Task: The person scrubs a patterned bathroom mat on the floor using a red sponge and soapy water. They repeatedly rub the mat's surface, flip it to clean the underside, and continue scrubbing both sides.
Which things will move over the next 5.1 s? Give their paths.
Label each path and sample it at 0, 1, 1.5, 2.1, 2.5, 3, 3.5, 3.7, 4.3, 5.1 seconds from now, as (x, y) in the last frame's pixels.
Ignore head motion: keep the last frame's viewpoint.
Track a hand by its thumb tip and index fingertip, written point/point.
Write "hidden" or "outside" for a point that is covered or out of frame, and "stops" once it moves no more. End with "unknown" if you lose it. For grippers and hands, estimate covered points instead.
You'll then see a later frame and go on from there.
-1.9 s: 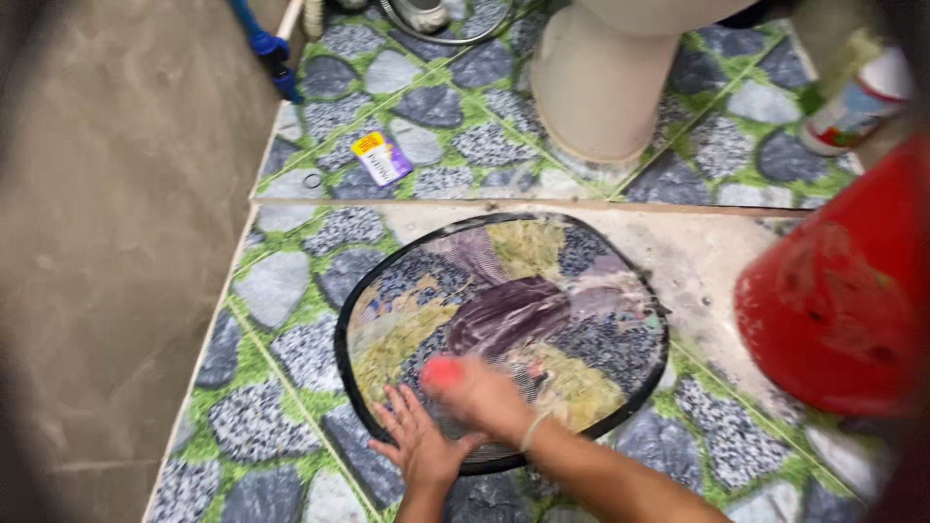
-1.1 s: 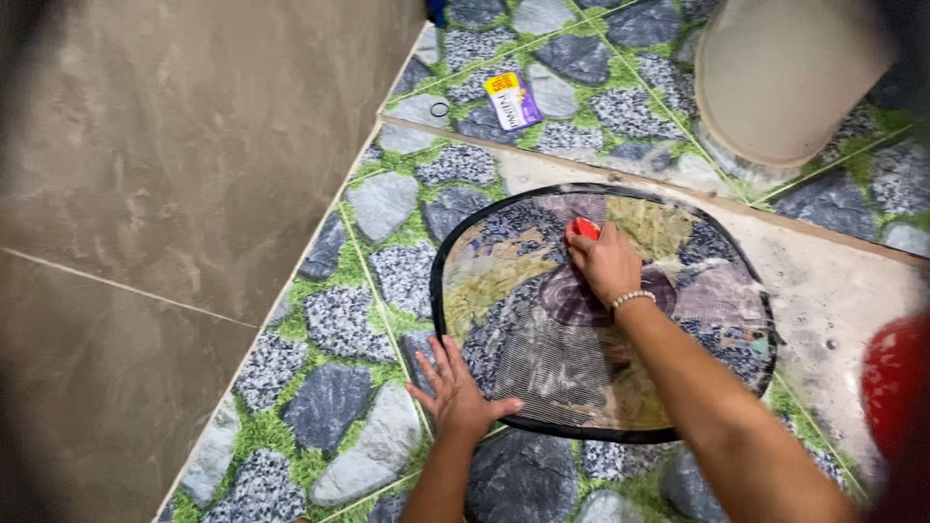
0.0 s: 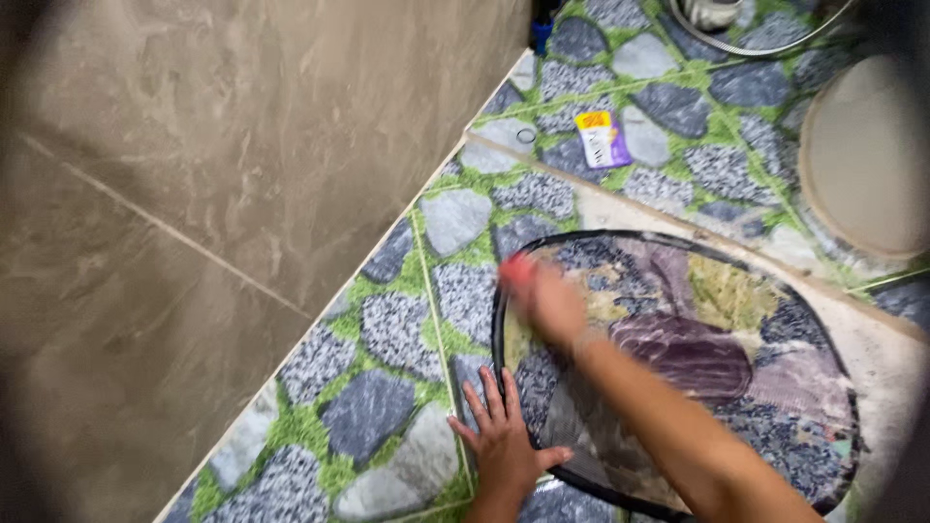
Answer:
oval patchwork mat with black underside: (676, 366) (676, 366) (676, 366) (676, 366) (667, 368) (649, 388) (822, 304) (724, 355) (687, 373) (690, 369)
red scrub brush: (519, 273) (675, 268) (546, 280) (547, 257) (792, 324) (849, 362) outside outside (673, 367) (609, 284)
left hand: (572, 461)/(498, 373) (524, 286)/(506, 279) (521, 288)/(518, 265) (517, 288)/(514, 266) (515, 285)/(514, 271) (549, 265)/(552, 260) (612, 186)/(631, 184) (542, 272)/(562, 285) (531, 391)/(548, 393) (524, 357)/(525, 336)
right hand: (510, 303)/(514, 292) (646, 286)/(654, 271) (552, 299)/(550, 281) (551, 273)/(546, 257) (759, 334)/(776, 314) (820, 348)/(824, 352) outside outside (663, 395)/(709, 350) (594, 298)/(588, 295)

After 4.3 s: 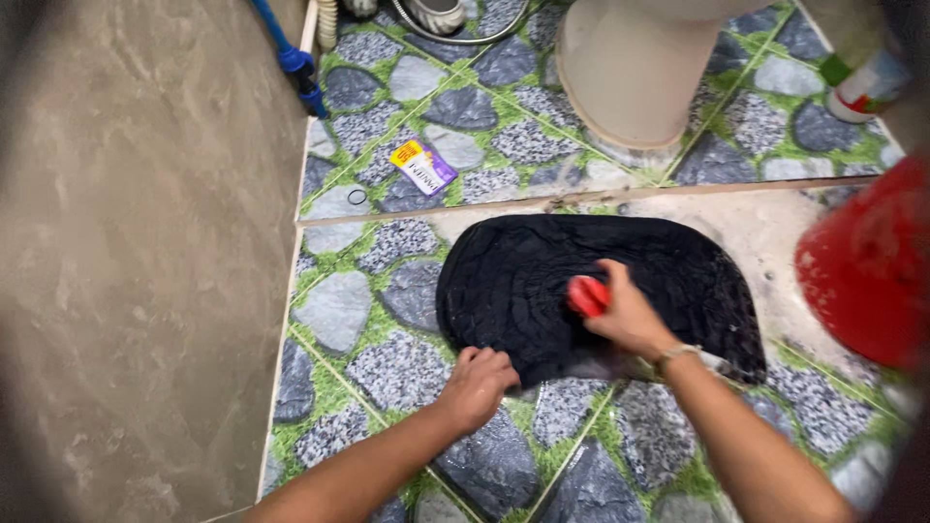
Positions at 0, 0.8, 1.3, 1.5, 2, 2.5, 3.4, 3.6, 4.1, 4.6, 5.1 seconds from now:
oval patchwork mat with black underside: (599, 298) (600, 295) (601, 294) (601, 294) (601, 294) (601, 294) (611, 324) (610, 348) (608, 350) (617, 331) (621, 317)
red scrub brush: (589, 296) (506, 264) (484, 286) (476, 280) (478, 235) (494, 207) (663, 299) (675, 306) (675, 297) (674, 291) (475, 283)
left hand: (500, 390)/(514, 381) (477, 365)/(468, 346) (483, 351)/(438, 307) (481, 350)/(440, 306) (478, 348)/(445, 314) (476, 347)/(447, 318) (458, 338)/(448, 313) (453, 402)/(453, 385) (471, 261)/(457, 284) (470, 264)/(474, 257) (468, 320)/(454, 289)
right hand: (594, 323)/(605, 268) (501, 282)/(495, 283) (493, 306)/(492, 288) (487, 297)/(472, 283) (471, 257)/(476, 242) (485, 237)/(475, 223) (648, 324)/(651, 298) (660, 329)/(661, 304) (658, 313)/(664, 293) (655, 308)/(660, 288) (484, 305)/(478, 281)

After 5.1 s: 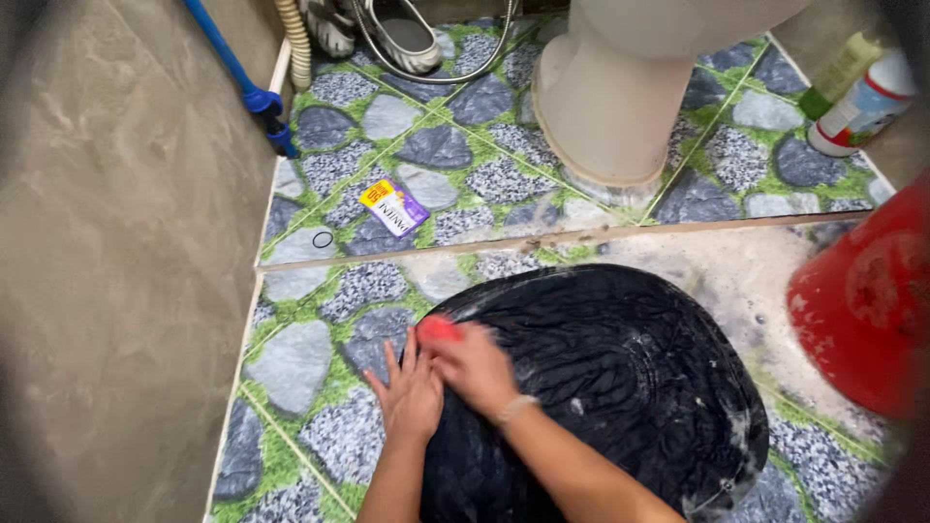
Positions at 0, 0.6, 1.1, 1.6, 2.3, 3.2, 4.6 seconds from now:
red scrub brush: (440, 334) (443, 323) (523, 303) (630, 312) (488, 424) (725, 408) (761, 420)
left hand: (438, 370)/(423, 336) (447, 365)/(426, 332) (454, 366)/(425, 331) (458, 365)/(432, 329) (464, 394)/(449, 357) (499, 426)/(480, 390) (615, 495)/(616, 446)
right hand: (450, 358)/(443, 333) (465, 336)/(463, 322) (527, 330)/(536, 330) (606, 341)/(609, 328) (521, 433)/(534, 426) (684, 428)/(685, 410) (739, 436)/(749, 453)

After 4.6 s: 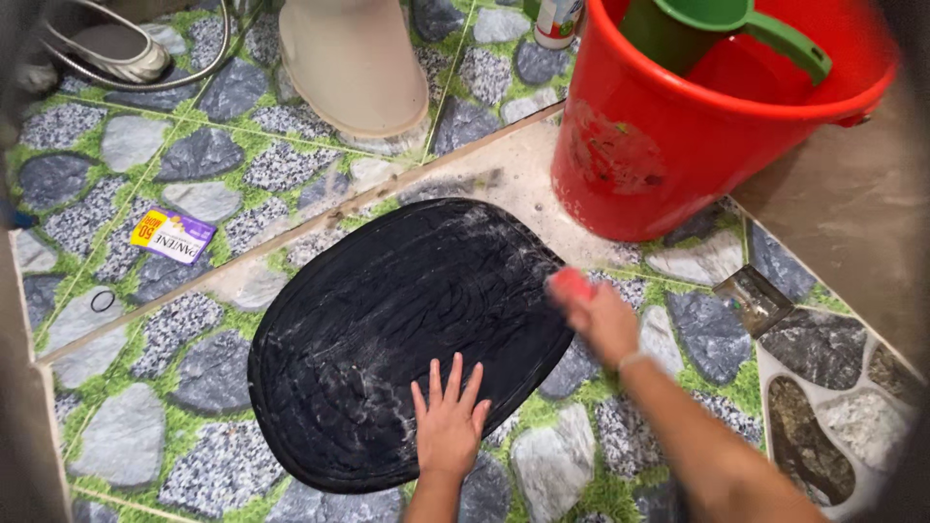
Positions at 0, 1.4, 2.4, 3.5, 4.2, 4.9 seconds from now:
red scrub brush: (571, 288) (520, 281) (508, 292) (520, 218) (478, 247) (486, 297)
left hand: (486, 400)/(474, 361) (521, 368)/(475, 339) (528, 368)/(477, 338) stops
right hand: (560, 308)/(573, 317) (529, 304)/(505, 291) (514, 313)/(515, 311) (508, 239)/(520, 240) (479, 254)/(482, 253) (480, 305)/(503, 306)

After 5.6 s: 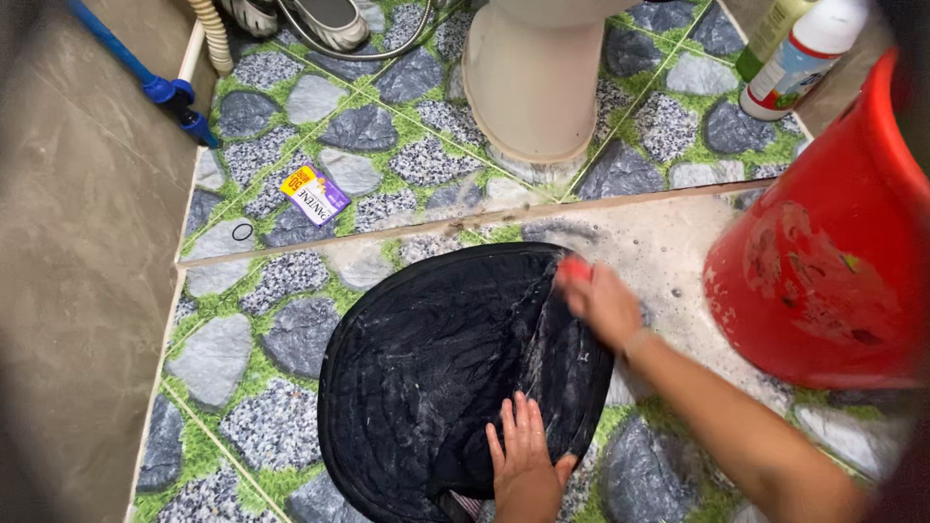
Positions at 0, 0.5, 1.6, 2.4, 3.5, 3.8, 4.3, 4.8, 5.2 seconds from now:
oval patchwork mat with black underside: (462, 381) (462, 381) (523, 338) (520, 320) (502, 347) stops
red scrub brush: (575, 275) (589, 313) (530, 442) (706, 350) (607, 298) (393, 400) (420, 393) (522, 381) (655, 370)
left hand: (575, 459)/(527, 403) (574, 458)/(529, 402) (580, 125)/(573, 132) (375, 306)/(372, 294) (405, 438)/(379, 400) (415, 447)/(373, 395) (413, 446)/(374, 390) (417, 449)/(370, 394) (412, 455)/(366, 395)
right hand: (563, 299)/(572, 296) (582, 331)/(594, 337) (545, 411)/(511, 420) (684, 343)/(689, 347) (570, 315)/(569, 308) (404, 433)/(387, 409) (417, 393)/(409, 370) (500, 381)/(510, 381) (619, 387)/(619, 371)

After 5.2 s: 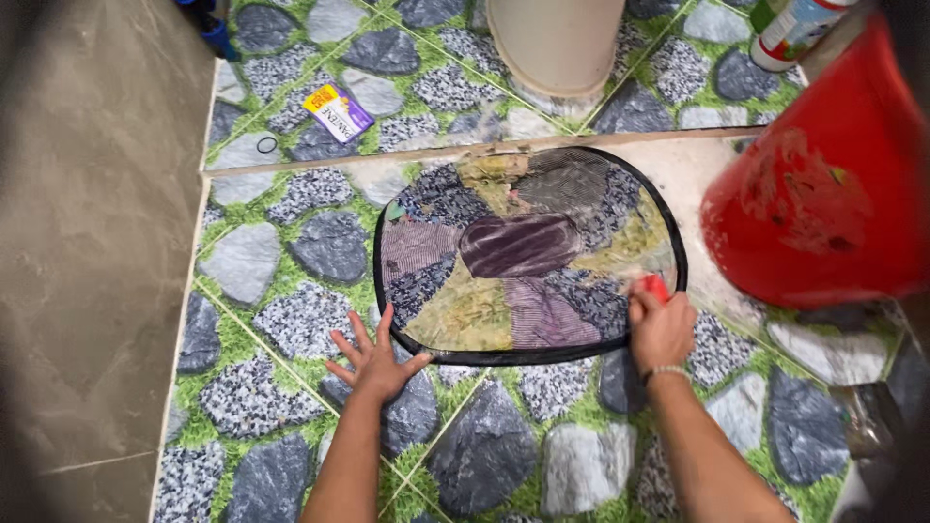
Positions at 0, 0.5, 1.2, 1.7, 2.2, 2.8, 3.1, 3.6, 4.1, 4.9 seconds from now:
red scrub brush: (654, 291) (599, 307) (643, 273) (672, 269) (669, 279) (663, 257) (440, 323) (411, 323) (401, 310) (390, 195)
left hand: (431, 361)/(389, 308) (425, 363)/(383, 311) (443, 355)/(387, 310) (444, 353)/(386, 308) (444, 356)/(388, 309) (444, 360)/(389, 315) (444, 358)/(387, 310) (442, 354)/(372, 309) (441, 352)/(366, 308) (441, 346)/(382, 304)
right hand: (621, 305)/(621, 293) (580, 312)/(583, 332) (613, 270)/(618, 278) (628, 271)/(632, 263) (630, 282)/(633, 267) (629, 253)/(637, 252) (457, 316)/(460, 306) (421, 332)/(405, 319) (395, 308)/(403, 300) (386, 225)/(384, 218)

